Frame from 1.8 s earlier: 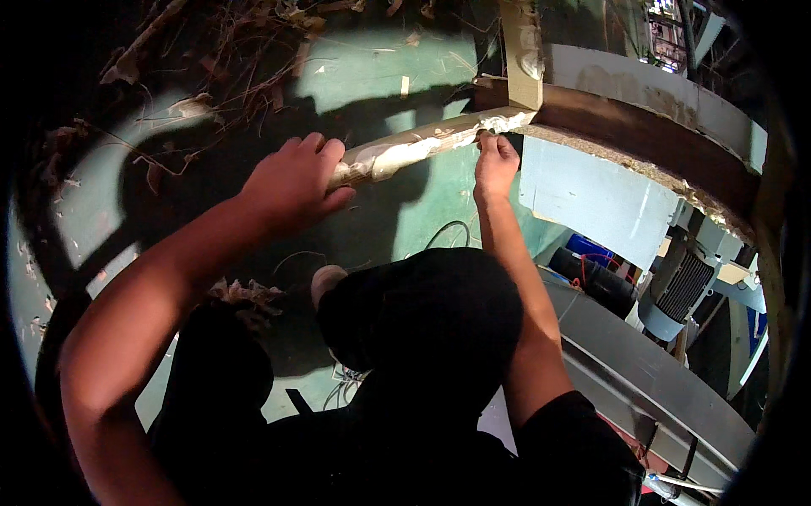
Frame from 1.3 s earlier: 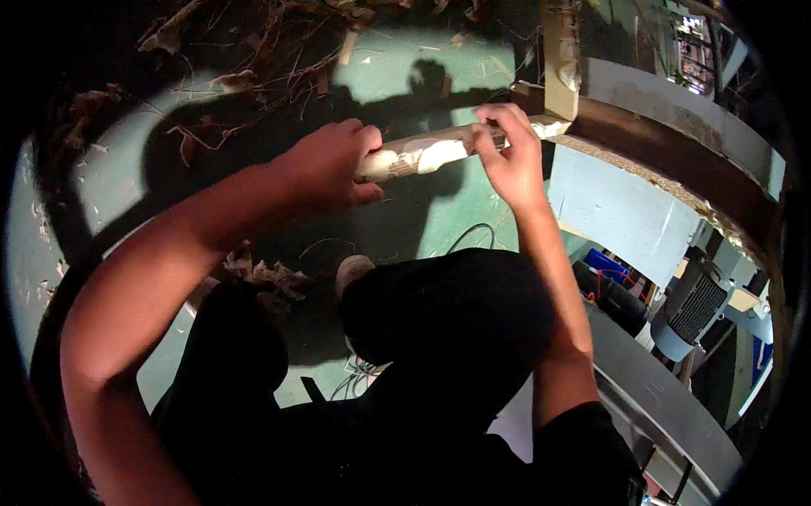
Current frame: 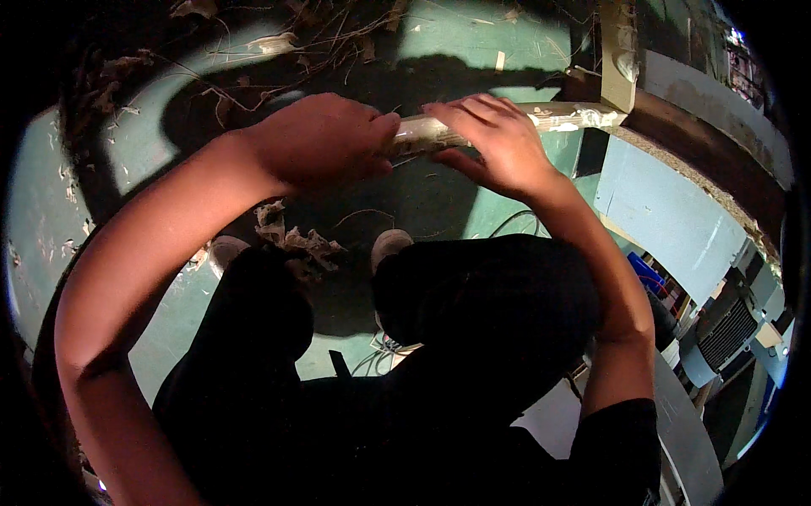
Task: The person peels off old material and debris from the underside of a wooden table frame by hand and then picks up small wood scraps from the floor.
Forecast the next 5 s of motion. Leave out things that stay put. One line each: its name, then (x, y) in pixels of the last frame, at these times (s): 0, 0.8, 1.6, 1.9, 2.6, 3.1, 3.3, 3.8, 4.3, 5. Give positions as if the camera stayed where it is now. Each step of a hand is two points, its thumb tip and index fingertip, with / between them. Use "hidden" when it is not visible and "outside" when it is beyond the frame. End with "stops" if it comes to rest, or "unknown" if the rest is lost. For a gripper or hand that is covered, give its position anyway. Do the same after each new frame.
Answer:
left hand: (370, 164)/(393, 127) (376, 144)/(385, 125) (377, 140)/(378, 127) (382, 137)/(382, 127) (387, 138)/(382, 128) (387, 137)/(385, 127) (386, 137)/(385, 127) (390, 135)/(386, 127) (392, 137)/(390, 126) (396, 142)/(391, 125)
right hand: (443, 155)/(433, 109) (446, 149)/(436, 106) (455, 150)/(454, 136) (457, 149)/(455, 139) (464, 147)/(455, 138) (464, 140)/(455, 137) (486, 94)/(476, 77) (463, 149)/(455, 136) (454, 133)/(440, 129) (435, 158)/(410, 125)

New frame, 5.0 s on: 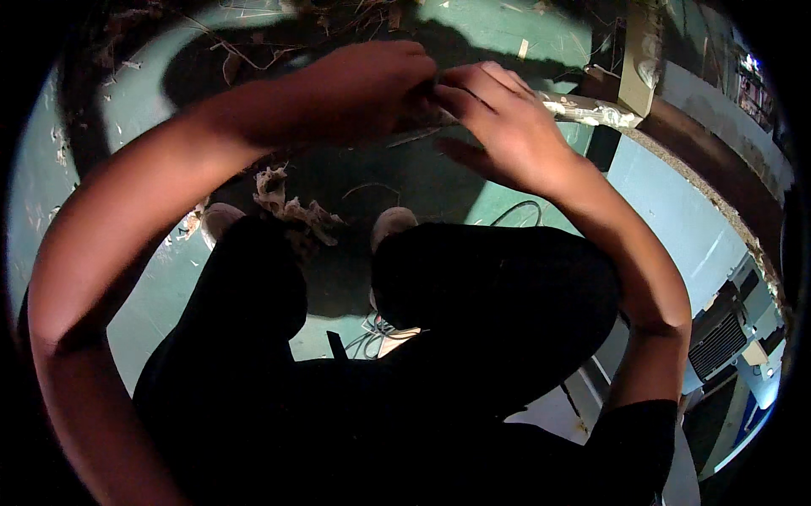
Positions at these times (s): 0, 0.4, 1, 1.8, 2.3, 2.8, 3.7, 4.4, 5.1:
left hand: (423, 112)/(419, 94) (420, 118)/(415, 106) (417, 127)/(435, 108) (422, 129)/(442, 103) (419, 122)/(431, 98) (410, 132)/(425, 101) (409, 122)/(403, 105) (377, 102)/(388, 86) (378, 66)/(367, 66)
right hand: (460, 135)/(441, 96) (455, 134)/(444, 108) (425, 136)/(417, 101) (436, 130)/(427, 96) (443, 123)/(434, 87) (420, 118)/(418, 92) (453, 134)/(456, 127) (436, 115)/(430, 99) (405, 95)/(400, 80)

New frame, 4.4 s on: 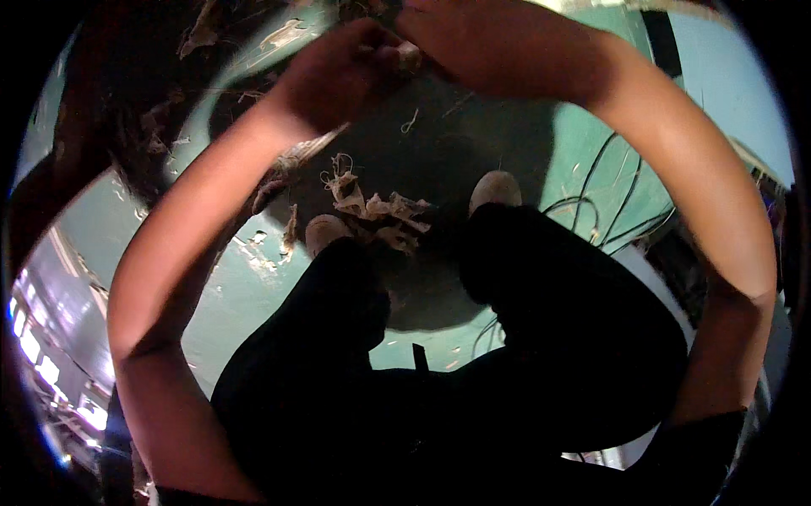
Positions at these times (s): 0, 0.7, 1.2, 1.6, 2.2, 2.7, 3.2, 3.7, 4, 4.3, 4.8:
left hand: (388, 74)/(394, 57) (367, 43)/(361, 49) (375, 40)/(366, 41) (414, 66)/(420, 37) (397, 53)/(418, 42) (409, 38)/(406, 26) (416, 48)/(423, 37) (399, 44)/(416, 28) (415, 32)/(409, 25) (431, 53)/(438, 29) (410, 38)/(424, 20)
right hand: (444, 56)/(432, 45) (403, 53)/(388, 42) (406, 40)/(403, 31) (483, 37)/(484, 35) (510, 60)/(511, 59) (501, 61)/(501, 59) (495, 76)/(497, 69) (495, 77)/(496, 73) (503, 78)/(504, 75) (496, 81)/(498, 79) (491, 85)/(499, 87)

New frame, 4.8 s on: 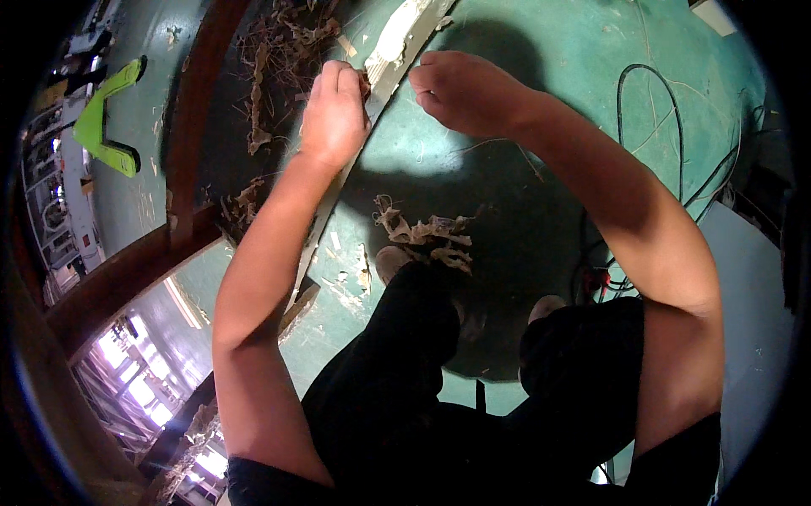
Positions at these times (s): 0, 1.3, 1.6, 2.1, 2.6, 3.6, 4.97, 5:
cream-colored strip of old padding material: (375, 67) hidden hidden hidden (344, 105) stops
left hand: (357, 94)/(354, 78) (358, 88)/(347, 91) (355, 87)/(346, 94) (347, 86)/(342, 93) (364, 113)/(338, 94) (343, 100)/(339, 101) (345, 120)/(340, 106) (346, 119)/(341, 108)
right hand: (421, 94)/(433, 91) (362, 88)/(366, 81) (361, 88)/(366, 78) (345, 77)/(355, 65) (355, 75)/(358, 68) (357, 89)/(366, 81) (355, 94)/(356, 87) (356, 94)/(356, 88)

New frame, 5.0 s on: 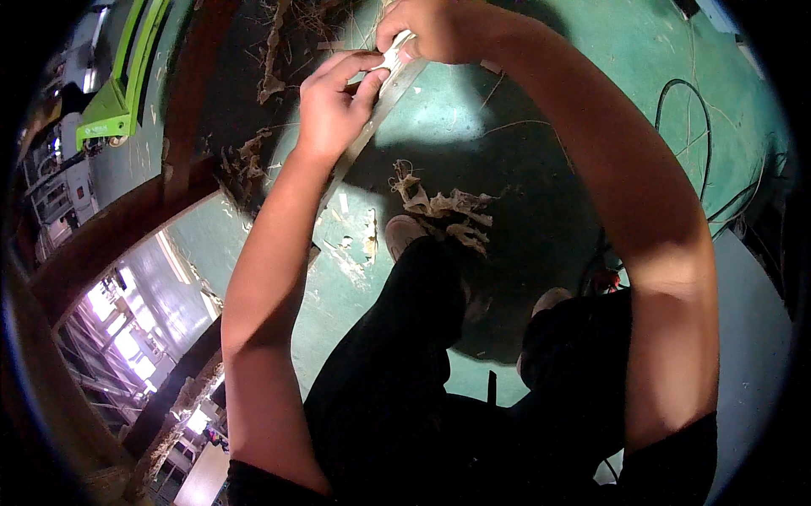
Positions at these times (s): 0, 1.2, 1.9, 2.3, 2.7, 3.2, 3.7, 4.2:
cream-colored strip of old padding material: (393, 54) (382, 57) (395, 37) (386, 40) (376, 53) (397, 37) hidden hidden
left hand: (384, 72)/(380, 59) (394, 66)/(386, 51) (397, 49)/(385, 52) (395, 45)/(386, 62) (359, 54)/(370, 58) (362, 51)/(384, 50) (398, 107)/(379, 81) (393, 112)/(385, 94)
right hand: (399, 46)/(399, 40) (394, 40)/(408, 33) (408, 36)/(408, 31) (404, 31)/(409, 26) (379, 30)/(389, 31) (380, 22)/(393, 25) (393, 27)/(411, 24) (404, 38)/(424, 27)

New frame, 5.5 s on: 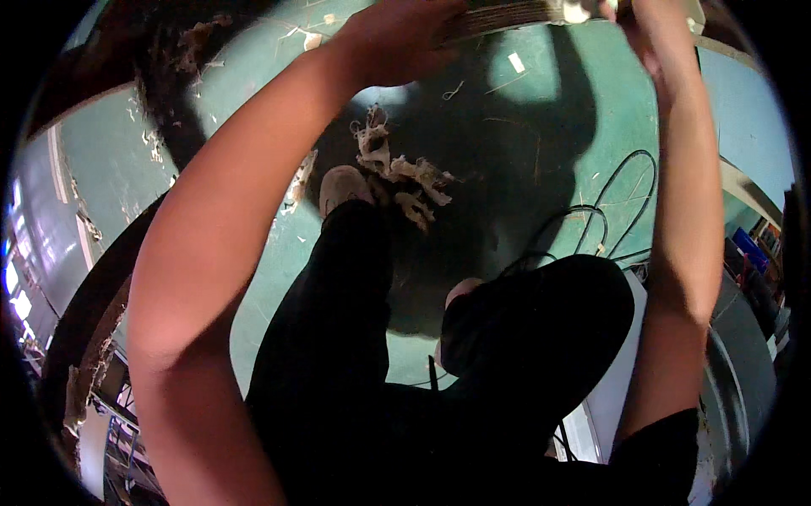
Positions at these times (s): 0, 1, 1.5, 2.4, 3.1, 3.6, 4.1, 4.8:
cream-colored strip of old padding material: (579, 10) (541, 163) (504, 199) (506, 194) (512, 188) (512, 188) (507, 186) (499, 180)
left hand: (468, 49)/(463, 24) (540, 8)/outside (543, 0)/outside outside outside (541, 3)/outside outside outside
right hand: outside (556, 172)/(559, 150) (518, 211)/(518, 190) (520, 207)/(519, 185) (524, 202)/(527, 179) (522, 200)/(525, 179) (519, 201)/(521, 179) (513, 194)/(515, 172)

